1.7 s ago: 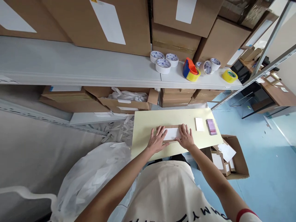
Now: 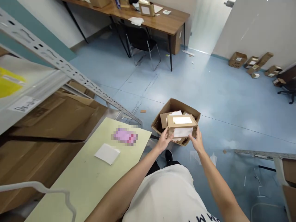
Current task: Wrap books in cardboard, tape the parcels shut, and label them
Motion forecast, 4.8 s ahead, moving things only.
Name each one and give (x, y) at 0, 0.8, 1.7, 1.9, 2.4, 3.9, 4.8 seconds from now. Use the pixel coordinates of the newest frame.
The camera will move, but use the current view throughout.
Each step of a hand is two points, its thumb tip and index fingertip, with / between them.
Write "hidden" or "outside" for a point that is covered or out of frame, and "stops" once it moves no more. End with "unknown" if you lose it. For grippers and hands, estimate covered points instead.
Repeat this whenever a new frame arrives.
small labeled cardboard parcel: (182, 126) (180, 133) hidden hidden hidden hidden hidden
left hand: (174, 134)/(171, 127) (117, 194)/(118, 187) outside outside outside outside outside
right hand: (188, 134)/(196, 126) (146, 165)/(145, 153) outside outside outside unknown

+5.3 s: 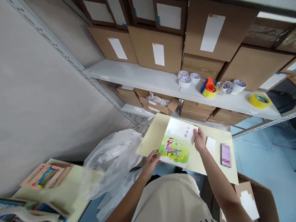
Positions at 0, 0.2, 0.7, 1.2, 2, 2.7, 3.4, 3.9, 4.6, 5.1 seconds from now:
green and white picture book: (178, 142) (179, 139) (178, 136) (173, 131) (181, 129) (180, 132) (183, 131) (189, 129) (165, 135) (161, 134)
left hand: (162, 153)/(162, 151) (162, 149)/(162, 149) (164, 139)/(165, 141) (158, 137)/(160, 136) (160, 139)/(161, 137) (160, 136)/(168, 140) (170, 128)/(170, 128) (174, 129)/(173, 127) (156, 142)/(155, 138) (150, 142)/(152, 137)
right hand: (195, 127)/(193, 126) (196, 125)/(194, 122) (193, 121)/(194, 117) (178, 114)/(180, 112) (196, 115)/(196, 113) (198, 116)/(197, 117) (199, 121)/(195, 119) (199, 137)/(197, 130) (172, 138)/(171, 138) (167, 142)/(170, 139)

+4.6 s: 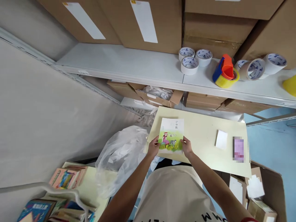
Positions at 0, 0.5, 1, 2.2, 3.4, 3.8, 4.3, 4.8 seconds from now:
green and white picture book: (171, 136) (166, 131) (167, 124) (167, 121) stops
orange and blue tape dispenser: (225, 72) (225, 72) (225, 72) (225, 72) (227, 72) (214, 134) (210, 139) (210, 139)
left hand: (162, 143)/(160, 136) (156, 139)/(157, 134) (157, 133)/(159, 128) (157, 135)/(158, 129) (224, 83)/(218, 74) (211, 140)/(206, 132) (209, 147)/(205, 140) (208, 149)/(204, 140)
right hand: (179, 138)/(178, 136) (173, 139)/(176, 135) (173, 138)/(175, 131) (177, 144)/(180, 140) (229, 87)/(237, 77) (216, 144)/(221, 136) (211, 147)/(214, 141) (212, 148)/(216, 142)

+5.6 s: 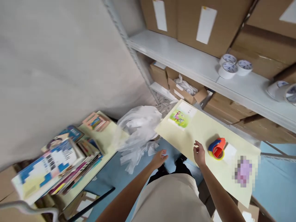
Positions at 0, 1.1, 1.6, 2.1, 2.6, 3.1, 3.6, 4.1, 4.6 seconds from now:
white foam wrapping sheet: hidden (131, 127) (127, 127) (98, 126) (102, 138) (95, 130) (81, 136) (117, 166) (180, 154)
left hand: (168, 156)/(167, 153) (131, 131)/(130, 132) (128, 130)/(128, 132) (110, 129)/(112, 125) (99, 124)/(103, 117) (81, 112)/(75, 106) (108, 127)/(96, 108) (141, 134)/(144, 113) (172, 128)/(173, 126)
right hand: (195, 147)/(194, 141) (139, 130)/(139, 129) (139, 129)/(138, 127) (120, 118)/(124, 115) (143, 118)/(152, 114) (142, 137)/(155, 126) (117, 133)/(134, 119) (149, 153)/(157, 155) (192, 151)/(195, 150)

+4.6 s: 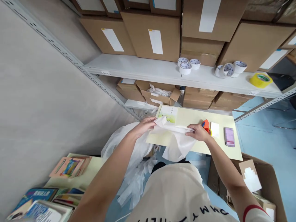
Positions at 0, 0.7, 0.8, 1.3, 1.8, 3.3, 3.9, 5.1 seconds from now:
green and white picture book: (167, 114) (167, 114) (167, 114) (167, 114) (167, 114) (177, 109) (186, 138) (190, 139)
white foam wrapping sheet: (173, 137) (172, 134) (171, 136) (171, 133) (173, 136) (165, 132) (165, 132) (169, 133)
left hand: (159, 124)/(160, 123) (146, 125)/(145, 130) (145, 130)/(144, 135) (161, 135)/(160, 131) (165, 144)/(157, 133) (167, 115)/(165, 114) (178, 143)/(176, 141) (182, 147)/(184, 140)
right hand: (183, 135)/(185, 134) (197, 138)/(197, 139) (196, 134)/(196, 135) (186, 138)/(189, 131) (185, 144)/(190, 135) unknown

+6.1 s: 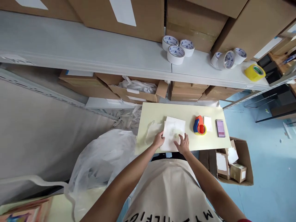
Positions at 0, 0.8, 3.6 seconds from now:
green and white picture book: (173, 134) (175, 134) (153, 119)
white foam wrapping sheet: (166, 134) (168, 134) (154, 120)
left hand: (164, 138)/(167, 131) (167, 136)/(167, 132) (149, 136)/(143, 131)
right hand: (174, 142)/(177, 135) (181, 137)/(185, 132) (164, 137)/(168, 127)

